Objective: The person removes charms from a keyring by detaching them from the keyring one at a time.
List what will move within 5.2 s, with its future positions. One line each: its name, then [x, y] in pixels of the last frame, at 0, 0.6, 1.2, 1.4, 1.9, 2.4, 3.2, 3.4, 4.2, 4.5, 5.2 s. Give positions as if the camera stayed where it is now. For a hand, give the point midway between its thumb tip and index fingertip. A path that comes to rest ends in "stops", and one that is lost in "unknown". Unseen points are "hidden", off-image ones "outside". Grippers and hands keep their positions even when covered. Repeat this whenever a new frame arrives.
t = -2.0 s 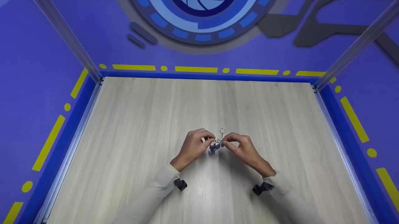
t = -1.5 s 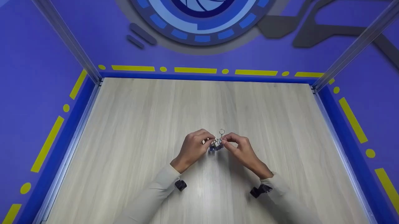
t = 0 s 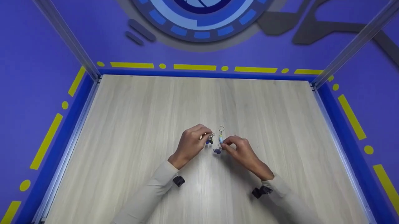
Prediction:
round dark blue figure charm: [218, 150] [228, 148] [229, 139] stops
right hand: [224, 147] [235, 140] [233, 131] [233, 130] [225, 138] [219, 141] [218, 141] [219, 140] stops

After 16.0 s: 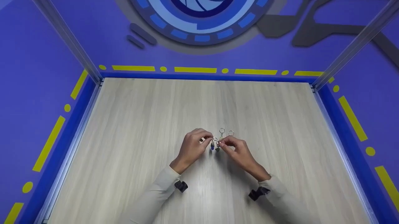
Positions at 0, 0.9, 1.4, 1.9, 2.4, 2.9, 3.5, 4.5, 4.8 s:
dark gray figure charm: [218, 148] [211, 141] [210, 138] [212, 138] [212, 138] hidden hidden hidden hidden
right hand: [221, 147] [218, 133] [218, 131] [219, 131] [221, 138] [217, 147] [215, 147] [218, 148] [219, 147]

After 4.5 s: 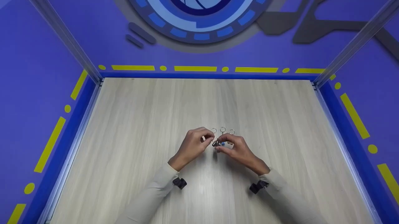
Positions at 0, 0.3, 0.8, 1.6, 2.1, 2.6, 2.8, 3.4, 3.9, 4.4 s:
right hand: [218, 148] [220, 146] [222, 143] [223, 139] stops

